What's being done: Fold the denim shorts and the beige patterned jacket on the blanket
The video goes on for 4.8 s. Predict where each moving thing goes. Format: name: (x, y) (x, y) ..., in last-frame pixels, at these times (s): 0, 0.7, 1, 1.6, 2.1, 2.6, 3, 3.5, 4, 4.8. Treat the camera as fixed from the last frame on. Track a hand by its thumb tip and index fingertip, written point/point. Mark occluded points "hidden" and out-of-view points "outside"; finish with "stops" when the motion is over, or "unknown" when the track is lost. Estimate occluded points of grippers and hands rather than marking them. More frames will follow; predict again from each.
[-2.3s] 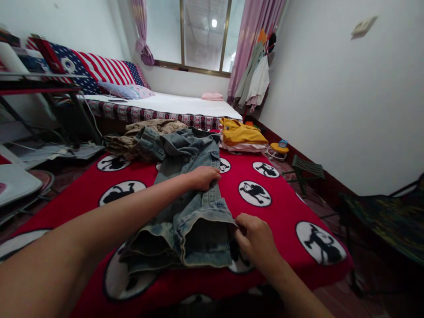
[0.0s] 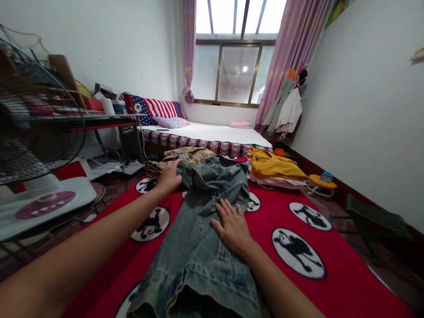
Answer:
blue denim garment: (204, 225) (206, 223) (210, 235) (217, 238) (214, 241) (216, 231) (217, 227) (217, 226) (214, 237) (209, 237)
left hand: (181, 174)/(182, 161) (155, 115)/(158, 113) (215, 215)/(226, 208) (213, 235)/(206, 229) (213, 242)/(229, 237) (231, 201)/(229, 187) (232, 212)/(240, 204) (227, 202)/(223, 186) (211, 183)/(211, 181) (196, 174)/(206, 174)
right hand: (211, 220)/(215, 204) (216, 217)/(218, 202) (231, 208)/(228, 199) (255, 198)/(233, 197) (236, 217)/(232, 206) (234, 226)/(228, 222) (237, 174)/(242, 173) (235, 179)/(230, 178) (222, 192)/(217, 188) (213, 183)/(209, 183)

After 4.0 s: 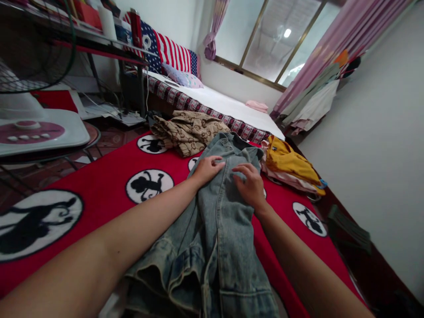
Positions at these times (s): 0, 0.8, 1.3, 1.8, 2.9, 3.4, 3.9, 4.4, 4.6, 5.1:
blue denim garment: (215, 216) (210, 216) (209, 216) (212, 219) (212, 228) (216, 229) (218, 222) (219, 223) (227, 231) (230, 243)
left hand: (224, 162)/(223, 159) (211, 147)/(221, 150) (220, 158)/(223, 153) (211, 174)/(223, 173) (168, 212)/(190, 215) (167, 222)/(176, 217) (179, 223)/(190, 216) (181, 219)/(193, 214) (189, 225)/(199, 219) (200, 277)/(227, 237)
right hand: (235, 175)/(231, 170) (227, 163)/(222, 161) (230, 206)/(220, 186) (251, 214)/(249, 217) (252, 263)/(236, 253) (246, 275)/(236, 268) (234, 250)/(225, 239) (231, 244)/(224, 227) (258, 241)/(247, 225) (266, 255)/(262, 227)

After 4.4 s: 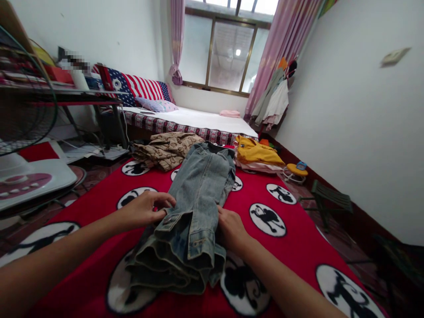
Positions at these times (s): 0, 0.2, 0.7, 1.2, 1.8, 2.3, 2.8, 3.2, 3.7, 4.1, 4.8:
blue denim garment: (195, 210) (198, 211) (199, 217) (197, 207) (204, 204) (207, 198) (208, 199) (206, 207) (199, 213) (195, 206) (212, 162)
left hand: (164, 215)/(175, 210) (170, 216)/(179, 211) (179, 243)/(198, 215) (173, 213)/(181, 213) (215, 182)/(210, 166) (214, 182)/(207, 166) (215, 183)/(210, 166) (215, 183)/(210, 167) (185, 210)/(200, 206) (155, 225)/(171, 222) (201, 157)/(195, 154)
right hand: (214, 228)/(206, 217) (231, 217)/(221, 208) (238, 226)/(230, 204) (206, 247)/(190, 227) (212, 180)/(208, 180) (222, 161)/(224, 160) (228, 156)/(228, 157) (225, 167)/(225, 165) (234, 212)/(224, 194) (213, 225)/(205, 212) (224, 161)/(228, 163)

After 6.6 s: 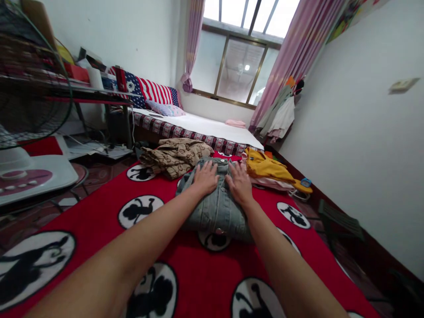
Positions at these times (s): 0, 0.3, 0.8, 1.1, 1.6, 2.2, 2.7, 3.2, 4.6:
blue denim garment: (217, 199) (214, 204) (216, 203) (216, 202) (215, 201) (215, 202) (209, 203) stops
left hand: (218, 177)/(218, 167) (215, 184)/(216, 173) (215, 188)/(223, 180) (218, 188)/(221, 181) (218, 189)/(222, 180) (214, 193)/(220, 184) (187, 174)/(193, 172) unknown
right hand: (227, 179)/(228, 168) (225, 187)/(226, 180) (232, 188)/(233, 178) (233, 183)/(239, 171) (238, 172)/(238, 169) (222, 184)/(223, 172) stops

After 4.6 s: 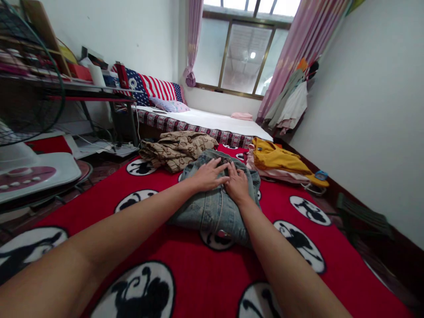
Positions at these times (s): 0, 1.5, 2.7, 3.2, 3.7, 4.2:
blue denim garment: (216, 198) (221, 192) (271, 160) (274, 158) (276, 157) (272, 158)
left hand: (226, 176)/(226, 164) (217, 180)/(221, 176) (187, 165)/(190, 163) (191, 169)/(192, 167) (194, 172)/(193, 172) (194, 175)/(194, 174)
right hand: (225, 176)/(228, 163) (206, 235)/(206, 199) (296, 131)/(296, 133) unknown

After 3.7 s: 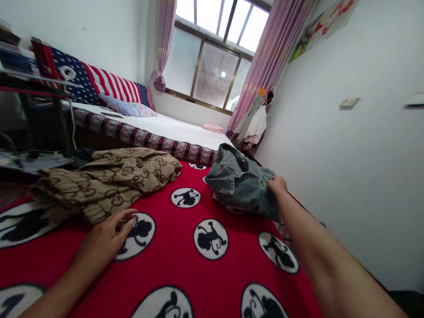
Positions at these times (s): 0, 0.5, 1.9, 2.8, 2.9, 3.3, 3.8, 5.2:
beige patterned jacket: (109, 179) (109, 179) (109, 179) (124, 177) (125, 177) (124, 178) (133, 286) (166, 301)
left hand: (135, 219)/(137, 213) (134, 222)/(138, 217) (134, 224)/(142, 220) (111, 184)/(85, 164) (114, 189)/(96, 167) (114, 182)/(116, 171) unknown
right hand: (267, 175)/(267, 173) (233, 178)/(237, 176) (195, 241)/(198, 223) (186, 264)/(179, 263) (186, 264)/(178, 263) (188, 260)/(179, 261) (231, 247)/(222, 226) outside/(242, 261)

